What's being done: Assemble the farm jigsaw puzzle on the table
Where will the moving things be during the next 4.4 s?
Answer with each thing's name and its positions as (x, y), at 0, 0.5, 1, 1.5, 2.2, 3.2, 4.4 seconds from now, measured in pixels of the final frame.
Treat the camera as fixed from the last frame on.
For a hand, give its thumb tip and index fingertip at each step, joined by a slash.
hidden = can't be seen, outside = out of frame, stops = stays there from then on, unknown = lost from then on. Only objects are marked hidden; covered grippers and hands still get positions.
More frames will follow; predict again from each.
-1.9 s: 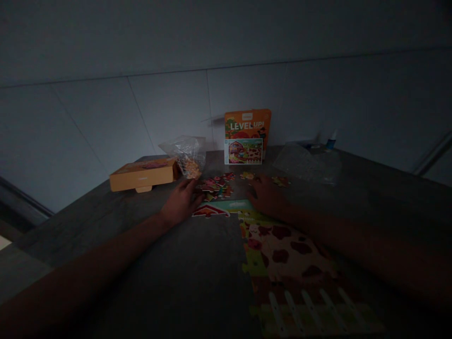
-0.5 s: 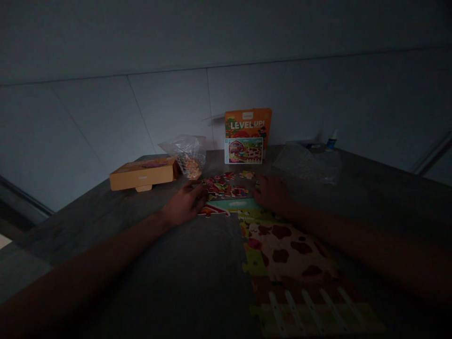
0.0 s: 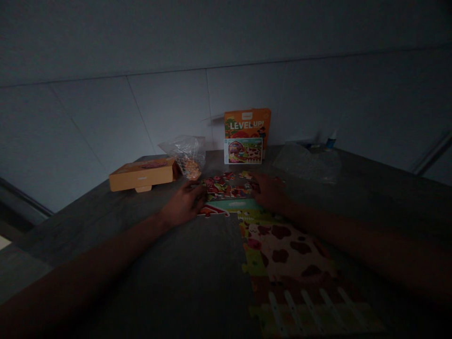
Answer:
farmer puzzle piece with blue overalls: hidden hidden hidden (238, 186) (227, 206) (228, 216) (228, 232)
left hand: (205, 197)/(209, 192) (204, 198)/(210, 193) (205, 198)/(210, 194) (207, 200)/(219, 188) (209, 213)/(226, 203) (220, 226)/(226, 210) (218, 235)/(223, 225)
right hand: (251, 186)/(243, 174) (249, 186)/(242, 178) (249, 188)/(247, 179) (243, 190)/(236, 175) (239, 203)/(227, 192) (243, 213)/(227, 208) (241, 205)/(231, 207)

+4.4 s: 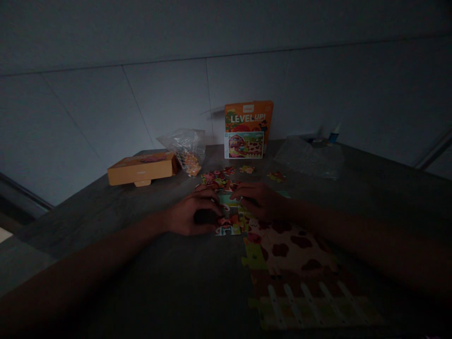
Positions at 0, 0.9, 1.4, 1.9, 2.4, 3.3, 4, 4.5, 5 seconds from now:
farmer puzzle piece with blue overalls: (228, 226) (231, 235) stops
green and orange puzzle piece: (277, 176) (277, 176) (277, 176) (277, 176) (269, 176) (260, 176) (257, 178) (256, 179) (248, 185)
left hand: (217, 229)/(223, 219) (221, 247)/(233, 230) (221, 249)/(227, 232) (222, 249)/(226, 231) (223, 254)/(251, 234) (224, 254)/(246, 230) (224, 257)/(246, 230) (225, 255)/(246, 230) (222, 223)/(233, 205)
right hand: (242, 200)/(231, 201) (241, 201)/(232, 203) (241, 202)/(233, 204) (241, 203)/(234, 207) (250, 183)/(255, 176) (256, 182)/(254, 173) (253, 184)/(251, 173) (253, 180)/(254, 167) unknown

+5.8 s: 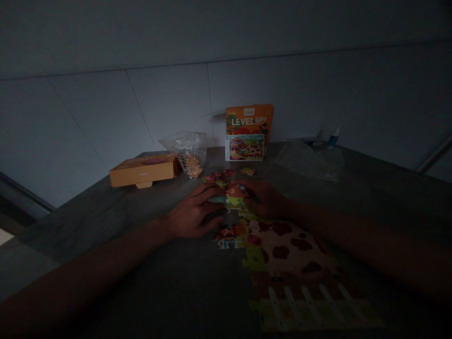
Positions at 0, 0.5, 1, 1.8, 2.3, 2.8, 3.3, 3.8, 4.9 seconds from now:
green and orange puzzle piece: (236, 195) (235, 195) (236, 195) (235, 195) (236, 195) (236, 195) (258, 177) hidden hidden
left hand: (221, 218)/(229, 209) (221, 219)/(230, 209) (220, 217)/(229, 209) (221, 217)/(230, 204) (220, 218)/(230, 205) (220, 218)/(231, 204) (212, 199)/(214, 190) (211, 198)/(212, 191) (210, 200)/(218, 191)
right hand: (246, 200)/(231, 184) (246, 200)/(231, 184) (246, 200)/(231, 184) (245, 200)/(229, 182) (243, 201)/(231, 184) (243, 201)/(232, 186) (257, 174)/(255, 172) (254, 181)/(253, 175) (244, 191)/(236, 190)

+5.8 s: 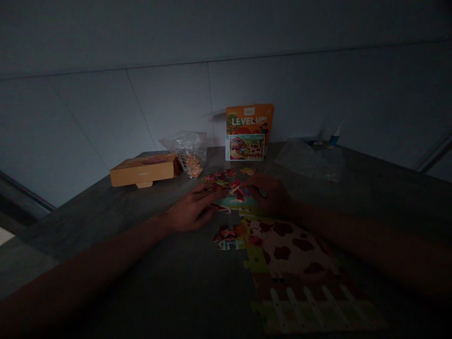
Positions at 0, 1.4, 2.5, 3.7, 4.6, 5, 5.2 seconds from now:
red puzzle piece with white stripes: (237, 192) (235, 200) (247, 183) stops
red barn window puzzle piece: hidden hidden hidden (210, 190) (227, 207) (225, 206) (225, 203)
left hand: (215, 208)/(230, 193) (217, 213)/(230, 209) (211, 199)/(219, 192) (214, 202)/(219, 194) (222, 216)/(228, 200) (221, 216)/(230, 199) (218, 209)/(228, 192)
right hand: (248, 187)/(240, 190) (242, 200)/(234, 191) (252, 183)/(246, 183) (255, 186)/(248, 186) (239, 202)/(230, 203) (240, 203)/(239, 204) (241, 201)/(242, 204)

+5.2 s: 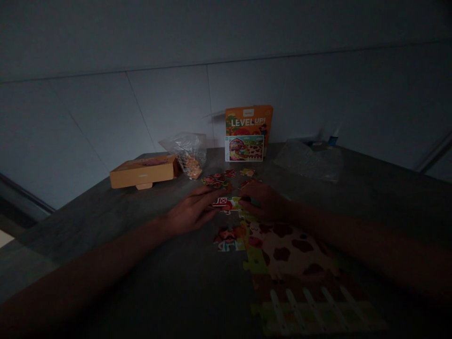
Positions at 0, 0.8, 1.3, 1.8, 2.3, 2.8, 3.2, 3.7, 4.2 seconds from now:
red barn window puzzle piece: (225, 204) (225, 202) (225, 201) (226, 202) (225, 202) (225, 211) stops
left hand: (217, 211)/(227, 193) (214, 205)/(217, 198) (213, 203)/(215, 200) (215, 206)/(216, 203) (213, 208)/(216, 203) (213, 219)/(216, 215) (212, 220)/(215, 216) (213, 226)/(215, 219) (217, 246)/(215, 217)
right hand: (240, 202)/(241, 205) (239, 201)/(241, 204) (240, 198)/(242, 203) (239, 199)/(241, 203) (240, 200)/(242, 204) (240, 211)/(243, 213) (240, 212)/(242, 214) stops

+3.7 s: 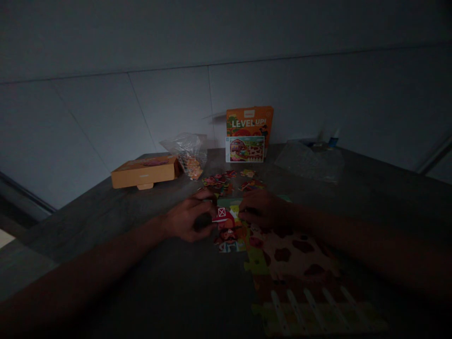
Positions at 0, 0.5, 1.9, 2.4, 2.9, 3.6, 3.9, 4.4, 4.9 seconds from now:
left hand: (215, 226)/(216, 220) (218, 247)/(216, 217) (220, 248)/(225, 222) (220, 248)/(225, 222) (220, 245)/(227, 222) (220, 228)/(228, 215) (220, 218)/(224, 209) (209, 195)/(205, 192) (203, 190)/(199, 192)

